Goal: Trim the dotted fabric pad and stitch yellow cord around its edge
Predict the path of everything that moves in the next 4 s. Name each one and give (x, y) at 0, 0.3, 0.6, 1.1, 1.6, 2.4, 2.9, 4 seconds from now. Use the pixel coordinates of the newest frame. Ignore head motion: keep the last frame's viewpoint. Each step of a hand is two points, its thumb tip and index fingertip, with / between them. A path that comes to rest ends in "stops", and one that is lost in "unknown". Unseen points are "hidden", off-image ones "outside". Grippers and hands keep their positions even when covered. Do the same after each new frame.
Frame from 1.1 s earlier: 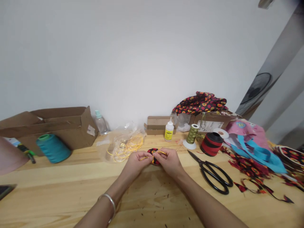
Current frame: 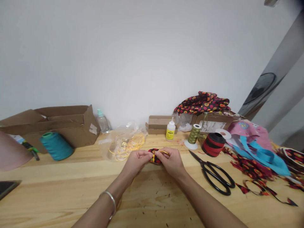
round dotted fabric pad: (155, 156) (155, 156) (155, 156) (154, 153) (153, 152) (152, 155) (152, 165) (152, 164)
yellow cord: (154, 156) (155, 156) (155, 156) (155, 154) (153, 155) (153, 156) (151, 170) (150, 168)
left hand: (155, 154)/(156, 157) (155, 154)/(155, 157) (156, 156)/(156, 158) (155, 156)/(156, 156) (154, 155)/(155, 159) (152, 155)/(155, 159) (149, 171)/(154, 173) (148, 167)/(150, 169)
right hand: (157, 152)/(154, 156) (157, 152)/(155, 155) (157, 151)/(156, 157) (157, 151)/(155, 156) (157, 150)/(156, 157) (157, 153)/(156, 156) (158, 167)/(157, 171) (153, 169)/(146, 164)

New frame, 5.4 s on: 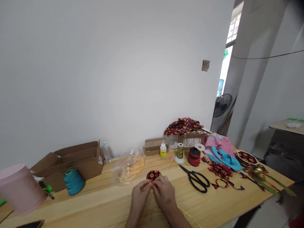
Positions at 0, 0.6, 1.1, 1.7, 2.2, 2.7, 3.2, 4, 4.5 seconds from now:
left hand: (152, 184)/(152, 180) (155, 185)/(153, 177) (154, 185)/(151, 179) (153, 185)/(151, 180) (153, 182)/(155, 184) (154, 182)/(155, 186) (152, 181)/(153, 183) (152, 182)/(153, 182) (155, 182)/(157, 185)
right hand: (154, 184)/(152, 185) (156, 185)/(154, 187) (213, 185)/(204, 209) (153, 187)/(152, 189) (154, 183)/(154, 190) (156, 180)/(157, 189) (157, 173)/(155, 179) (159, 171)/(157, 176) (154, 183)/(152, 185)

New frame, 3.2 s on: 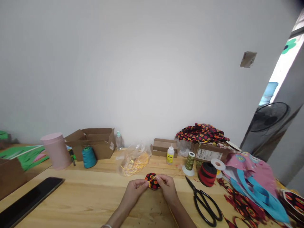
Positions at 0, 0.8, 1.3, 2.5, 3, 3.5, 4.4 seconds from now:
round dotted fabric pad: (152, 181) (152, 182) (152, 183) (154, 169) (154, 170) (154, 172) (156, 172)
yellow cord: (150, 182) (150, 183) (151, 186) (157, 171) (157, 171) (156, 172) (158, 174)
left hand: (149, 182)/(151, 184) (149, 183)/(151, 183) (152, 184)/(153, 188) (156, 172)/(158, 171) (158, 173)/(158, 175) (157, 172)/(158, 175) (158, 175)/(159, 176)
right hand: (156, 176)/(153, 181) (158, 174)/(155, 179) (150, 184)/(148, 186) (158, 168)/(157, 171) (158, 167)/(158, 172) (159, 167)/(158, 170) (158, 168)/(157, 173)

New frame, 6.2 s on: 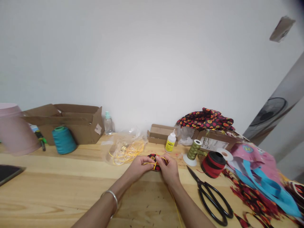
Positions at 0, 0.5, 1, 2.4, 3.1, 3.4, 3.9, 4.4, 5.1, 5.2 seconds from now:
left hand: (155, 165)/(157, 165) (155, 164)/(156, 165) (155, 163)/(157, 165) (153, 166)/(155, 171) (153, 170)/(155, 171) (153, 167)/(155, 169) (155, 162)/(156, 167) (154, 163)/(154, 167) (153, 163)/(155, 167) (153, 164)/(156, 169)
right hand: (157, 157)/(157, 163) (158, 156)/(158, 164) (157, 157)/(157, 163) (156, 157)/(156, 163) (155, 159)/(156, 166) (157, 157)/(157, 164) (158, 156)/(157, 162) (164, 152)/(163, 162) (152, 162)/(151, 159) (151, 163)/(150, 161)

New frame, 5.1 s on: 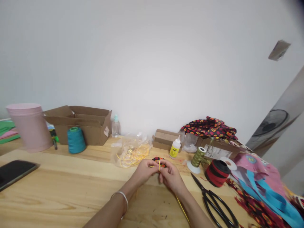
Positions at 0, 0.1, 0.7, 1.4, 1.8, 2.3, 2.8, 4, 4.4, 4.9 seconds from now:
yellow cord: (159, 165) (159, 166) (159, 168) (158, 167) (158, 168) (157, 171) (158, 166) (161, 163) (161, 162) (160, 165)
left hand: (160, 167)/(162, 172) (159, 168)/(162, 173) (159, 165)/(159, 168) (157, 166)/(159, 167) (159, 169)/(159, 162) (157, 168)/(157, 163) (157, 168)/(158, 163) (161, 165)/(161, 165) (160, 164)/(161, 164) (162, 166)/(163, 167)
right hand: (159, 166)/(158, 163) (158, 167)/(156, 165) (160, 167)/(160, 170) (159, 169)/(158, 171) (158, 167)/(155, 172) (262, 172)/(254, 195) (155, 167)/(155, 170) (164, 162)/(162, 163) (170, 159)/(167, 160) (162, 164)/(158, 163)

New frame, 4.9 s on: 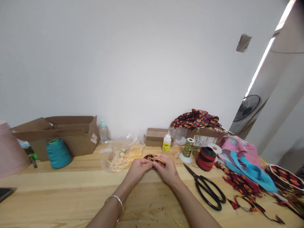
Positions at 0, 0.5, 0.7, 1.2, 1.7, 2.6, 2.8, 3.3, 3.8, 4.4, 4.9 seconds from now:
right hand: (154, 162)/(151, 161) (157, 159)/(158, 165) (157, 158)/(159, 165) (156, 160)/(157, 166) (157, 158)/(158, 163) (158, 158)/(159, 163) (157, 158)/(158, 164) (157, 158)/(159, 165) (157, 158)/(158, 164) (156, 159)/(158, 165) (158, 158)/(160, 164)

